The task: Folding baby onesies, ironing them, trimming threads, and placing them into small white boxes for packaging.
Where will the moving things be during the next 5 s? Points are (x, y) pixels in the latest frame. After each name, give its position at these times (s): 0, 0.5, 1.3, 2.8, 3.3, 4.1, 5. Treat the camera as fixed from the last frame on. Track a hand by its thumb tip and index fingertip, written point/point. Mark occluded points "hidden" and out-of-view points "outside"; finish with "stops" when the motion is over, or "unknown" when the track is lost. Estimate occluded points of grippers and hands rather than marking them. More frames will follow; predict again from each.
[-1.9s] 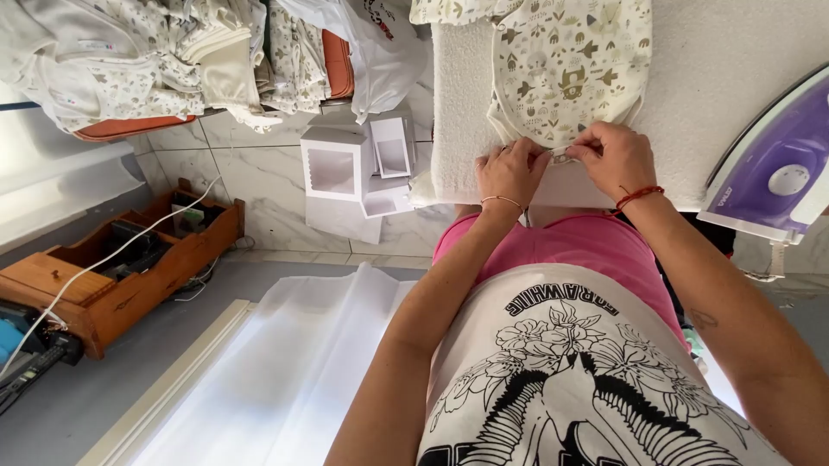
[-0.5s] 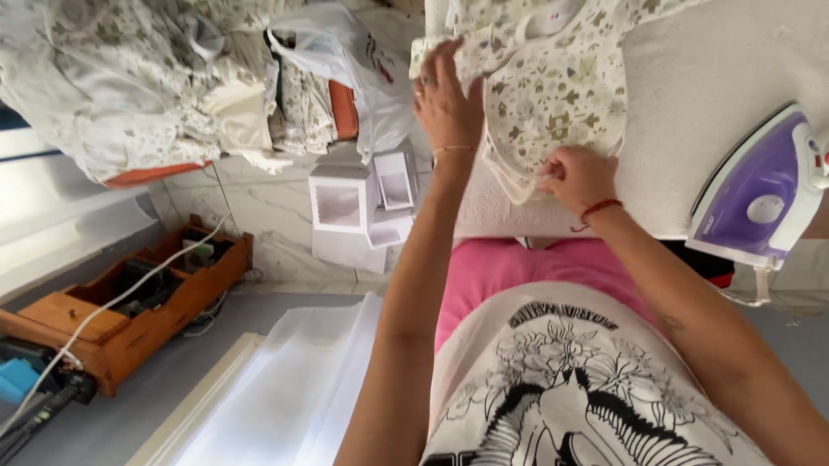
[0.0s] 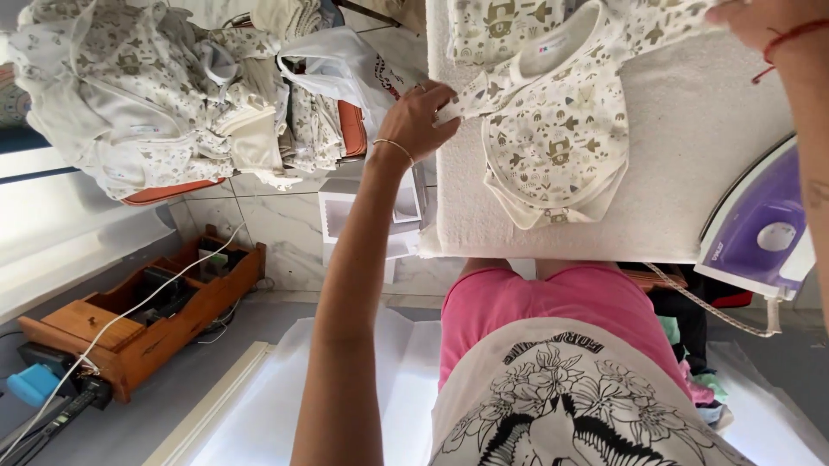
printed baby onesie: (557, 132) (536, 182) (537, 166) (527, 176) (537, 189) (540, 197) (537, 212)
left hand: (451, 118)/(439, 116) (392, 247)/(392, 248) (547, 256)/(549, 220) (476, 176)/(462, 155) (498, 147)/(504, 133) (496, 158)/(497, 142) (503, 173)/(490, 161)

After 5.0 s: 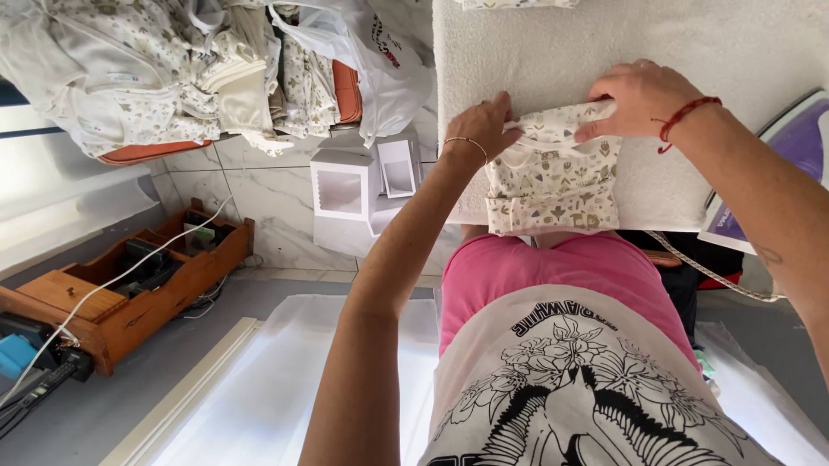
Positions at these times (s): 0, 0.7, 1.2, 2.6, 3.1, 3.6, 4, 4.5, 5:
printed baby onesie: (553, 171) (549, 166) (548, 176) (553, 108) outside outside stops
printed wrap-front baby onesie: hidden hidden hidden hidden hidden (63, 103) (24, 82) outside (559, 279)
left hand: (519, 129)/(506, 117) (497, 187)/(502, 192) (497, 176)/(493, 155) (501, 112)/(477, 121) outside (96, 87)/(102, 99) (48, 69)/(69, 85) outside (424, 288)/(425, 272)
right hand: (577, 143)/(592, 102) (594, 182)/(585, 187) (581, 168)/(588, 142) (589, 85)/(601, 70) outside (355, 102)/(348, 79) (324, 133)/(313, 116) (235, 178)/(143, 70) (633, 274)/(634, 265)

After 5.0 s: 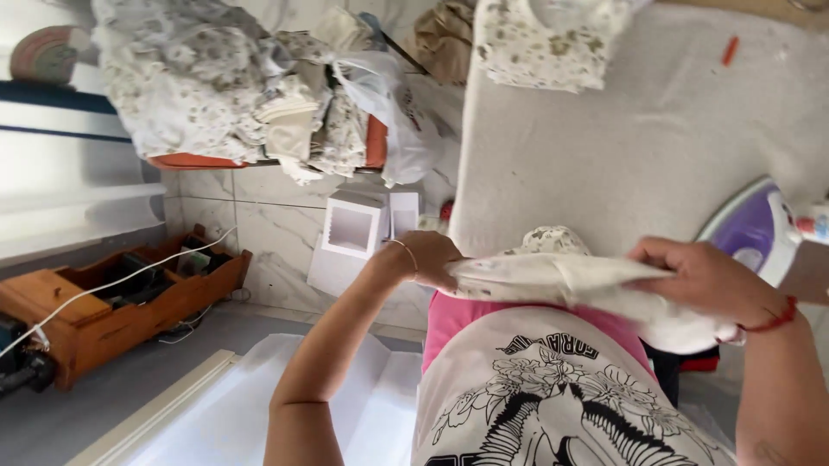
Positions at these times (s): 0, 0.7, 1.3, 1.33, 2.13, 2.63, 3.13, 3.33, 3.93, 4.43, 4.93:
printed wrap-front baby onesie: (570, 278) (605, 184) (603, 180) (602, 181) (581, 181) (593, 185) (592, 181) (586, 178) (583, 168) stops
purple and white iron: (749, 236) (749, 236) (749, 236) (749, 236) (749, 236) (749, 236) (746, 240) (741, 238) (567, 133) (596, 183) (596, 198)
left hand: (450, 285)/(450, 275) (552, 219)/(539, 211) (543, 208)/(538, 208) (541, 209)/(533, 211) (547, 101)/(535, 94) (540, 206)/(556, 199) (575, 220)/(589, 206) (597, 268)/(619, 236) (500, 169)/(505, 155) stops
right hand: (629, 284)/(629, 279) (645, 215)/(650, 216) (644, 217)/(647, 220) (645, 217)/(648, 221) (613, 142)/(615, 143) (590, 246)/(600, 227) (751, 247)/(774, 256) (752, 242)/(759, 244) (558, 133)/(579, 101) (584, 182)/(609, 155) (586, 204)/(597, 170)

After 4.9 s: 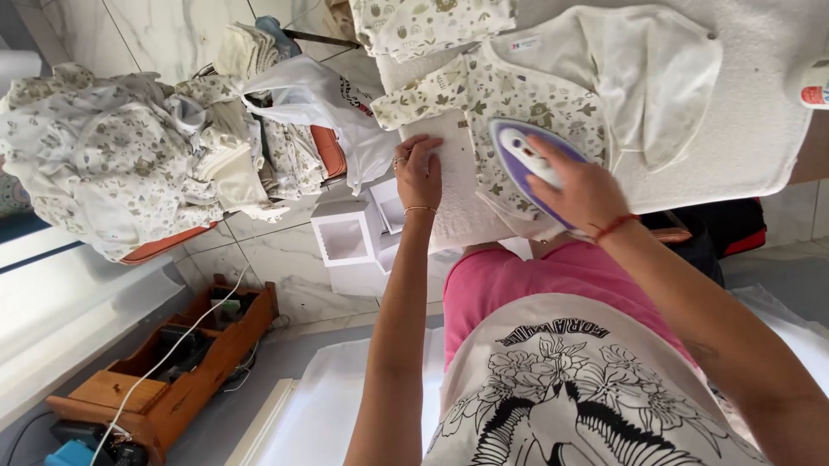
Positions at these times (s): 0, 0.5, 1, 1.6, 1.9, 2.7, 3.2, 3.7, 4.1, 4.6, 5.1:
printed wrap-front baby onesie: (551, 110) (553, 130) (556, 125) (550, 119) (538, 131) (536, 128) (560, 143) (674, 41) (578, 119) (560, 130) (551, 119)
purple and white iron: (541, 168) (782, 190) (801, 151) (777, 149) (777, 149) (777, 149) (777, 149) (777, 149) (777, 149) (657, 178) (587, 165)
left hand: (431, 158)/(438, 146) (690, 134)/(689, 120) (701, 155)/(688, 134) (614, 183)/(604, 179) (504, 208)/(498, 210) (532, 205)/(526, 216) (588, 91)/(598, 80) (522, 38)/(589, 75) (478, 197)/(492, 186) (485, 136)/(481, 150) (467, 143)/(460, 145)
right hand: (531, 180)/(532, 138) (786, 188)/(816, 154) (815, 146)/outside (641, 143)/(650, 130) (654, 105)/(644, 91) (570, 169)/(584, 164) (723, 152)/(704, 140) outside (738, 189)/(742, 179) (660, 197)/(667, 154) (579, 182)/(573, 144)

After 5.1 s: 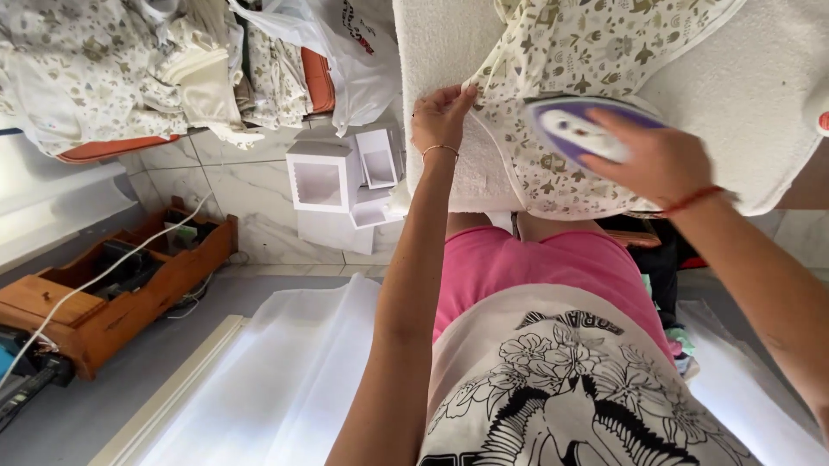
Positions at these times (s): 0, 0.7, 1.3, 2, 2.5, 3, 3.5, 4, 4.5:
printed wrap-front baby onesie: (570, 80) (568, 99) (575, 94) (580, 98) (616, 90) (549, 244) (526, 90) (538, 76) (551, 77)
purple and white iron: (598, 136) (589, 197) (568, 190) (688, 186) (759, 140) stops
left hand: (474, 89)/(465, 92) (478, 89)/(467, 95) (479, 88)/(469, 93) (488, 89)/(474, 98) (563, 146)/(548, 151) (443, 219)/(447, 213) (427, 38)/outside (482, 165)/(506, 145) (484, 23)/(469, 52)
right hand: (585, 154)/(588, 111) (577, 218)/(565, 184) (544, 222)/(543, 179) (687, 189)/(720, 151) (601, 130)/(597, 91) (720, 335)/(723, 305) (671, 50)/outside (561, 135)/(557, 131) (688, 86)/(663, 82)

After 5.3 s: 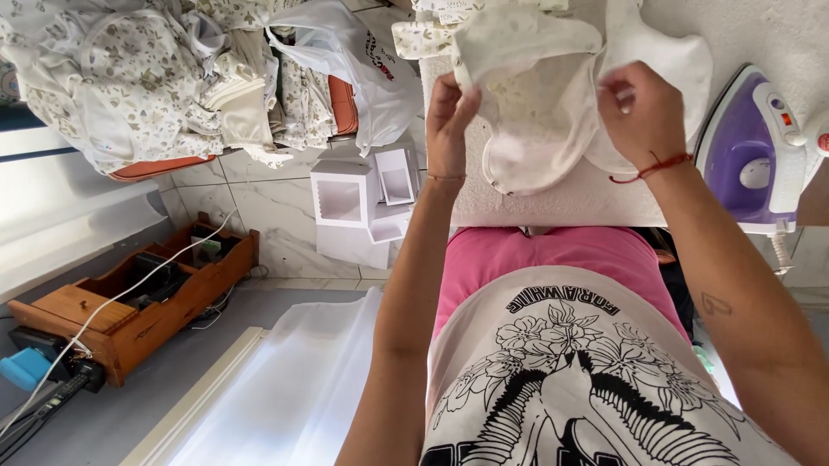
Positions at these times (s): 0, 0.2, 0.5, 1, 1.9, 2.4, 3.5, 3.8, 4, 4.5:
printed wrap-front baby onesie: (544, 104) (545, 107) (548, 109) (542, 127) (556, 123) (558, 115) (538, 101) (551, 100) (559, 105) (551, 131)
left hand: (476, 91)/(472, 89) (493, 157)/(469, 135) (501, 195)/(494, 194) (483, 137)/(453, 124) (461, 56)/(453, 46) (492, 138)/(470, 134) (538, 165)/(545, 155) (606, 147)/(601, 132) (615, 187)/(614, 162) (501, 201)/(493, 204)
right hand: (605, 90)/(600, 86) (587, 176)/(621, 139) (654, 169)/(650, 168) (576, 142)/(568, 106) (636, 61)/(659, 46) (694, 80)/(738, 65) (688, 47)/(690, 45) (646, 38)/(676, 44) (654, 35)/(675, 32) (598, 178)/(621, 174)

